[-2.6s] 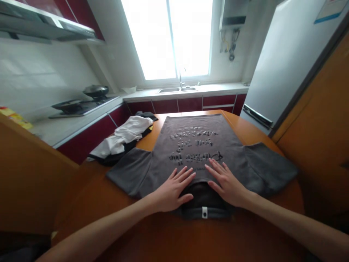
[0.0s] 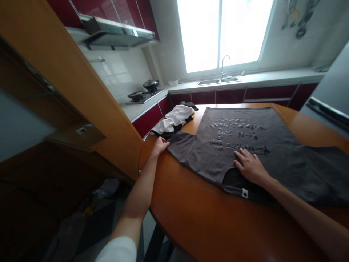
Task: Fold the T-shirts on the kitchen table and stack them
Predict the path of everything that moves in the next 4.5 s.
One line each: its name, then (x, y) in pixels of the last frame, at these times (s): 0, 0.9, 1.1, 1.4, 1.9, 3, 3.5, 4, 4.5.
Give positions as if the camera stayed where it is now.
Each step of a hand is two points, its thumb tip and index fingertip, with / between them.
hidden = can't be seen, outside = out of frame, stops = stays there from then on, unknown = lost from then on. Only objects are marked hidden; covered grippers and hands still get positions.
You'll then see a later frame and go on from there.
left hand: (169, 143)/(165, 141) (168, 141)/(166, 139) (169, 141)/(167, 138) (171, 134)/(168, 131) (192, 132)/(195, 132) (204, 147)/(205, 139) (204, 144)/(204, 137) (202, 144)/(205, 137) (203, 145)/(205, 139)
right hand: (235, 160)/(235, 152) (186, 178)/(183, 162) (186, 179)/(182, 164) (192, 154)/(188, 147) (211, 139)/(207, 138) (212, 147)/(209, 140) (209, 146)/(206, 138) (201, 155)/(196, 152) (200, 159)/(198, 161)

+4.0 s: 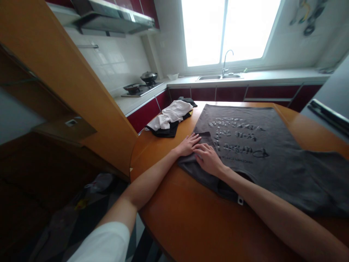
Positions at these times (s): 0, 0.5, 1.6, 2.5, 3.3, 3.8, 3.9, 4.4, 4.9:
left hand: (199, 143)/(202, 137) (200, 145)/(202, 139) (204, 152)/(207, 143) (201, 155)/(204, 144) (205, 154)/(209, 145) (211, 142)/(211, 133) stops
right hand: (196, 156)/(192, 152) (195, 160)/(193, 162) (218, 148)/(214, 145) (193, 175)/(194, 175) (187, 179)/(191, 177) (188, 178)/(188, 175) (188, 178)/(188, 175) (189, 169)/(194, 172) (334, 168)/(326, 163)

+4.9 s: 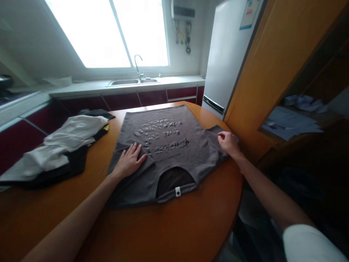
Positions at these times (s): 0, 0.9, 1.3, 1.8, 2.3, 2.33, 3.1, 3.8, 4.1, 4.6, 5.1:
left hand: (145, 155)/(141, 145) (145, 155)/(141, 145) (145, 155)/(141, 145) (145, 155)/(141, 145) (145, 155)/(141, 145) (145, 155)/(141, 145) (188, 156)/(192, 154) (189, 132)/(189, 130) (190, 131)/(189, 129) (216, 142)/(209, 134) (191, 136)/(189, 130)
right hand: (217, 137)/(214, 136) (226, 149)/(225, 142) (234, 137)/(232, 137) (220, 132)/(218, 124) (194, 132)/(189, 131) (196, 128)/(191, 126) (202, 129)/(198, 129) (208, 127)/(202, 123) stops

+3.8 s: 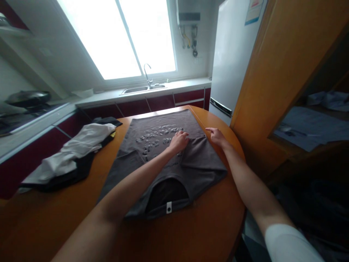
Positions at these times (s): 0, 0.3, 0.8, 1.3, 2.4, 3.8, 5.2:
left hand: (189, 139)/(189, 137) (191, 138)/(189, 135) (218, 151)/(211, 140) (189, 144)/(188, 137) (140, 167)/(136, 155) (153, 182)/(158, 167) (149, 173)/(148, 160)
right hand: (210, 132)/(204, 129) (212, 131)/(206, 128) (212, 130)/(207, 128) (210, 130)/(205, 128) (188, 146)/(195, 137) (177, 158)/(177, 148) (176, 161)/(178, 149)

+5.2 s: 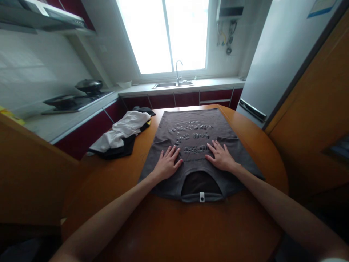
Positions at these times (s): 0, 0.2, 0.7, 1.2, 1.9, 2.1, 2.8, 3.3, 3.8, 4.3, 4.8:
gray T-shirt with black lettering: (193, 140) (193, 140) (193, 140) (193, 140) (193, 140) (193, 140) (193, 156) (193, 155) (192, 145) (192, 140) (193, 138)
left hand: (182, 160)/(180, 149) (182, 160)/(181, 150) (176, 202)/(184, 182) (144, 193)/(155, 188) (141, 187)/(150, 184) (138, 187)/(148, 186) (117, 223)/(132, 217) (125, 191)/(130, 187) (148, 155)/(147, 155) (152, 142)/(151, 141) (153, 139)/(152, 139)
right hand: (206, 155)/(208, 144) (207, 153)/(208, 143) (228, 169)/(224, 166) (251, 189)/(246, 184) (264, 182)/(253, 177) (265, 184)/(255, 180) (285, 217)/(272, 211) (272, 178)/(264, 174) (238, 147)/(237, 148) (232, 134)/(232, 135) (232, 133)/(231, 134)

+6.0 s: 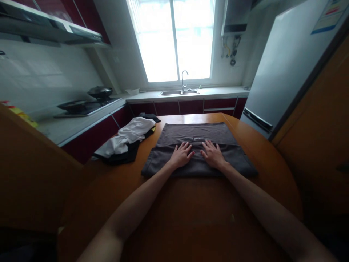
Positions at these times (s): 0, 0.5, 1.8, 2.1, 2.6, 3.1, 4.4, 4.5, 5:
left hand: (194, 153)/(193, 145) (195, 154)/(193, 146) (177, 152)/(174, 145) (183, 156)/(182, 148) unknown
right hand: (201, 152)/(202, 144) (205, 149)/(208, 142) (219, 144)/(224, 138) (200, 154)/(204, 146) (204, 150)/(205, 146) (220, 145)/(224, 142) (197, 161)/(198, 151) (203, 160)/(203, 150) (229, 157)/(232, 150)

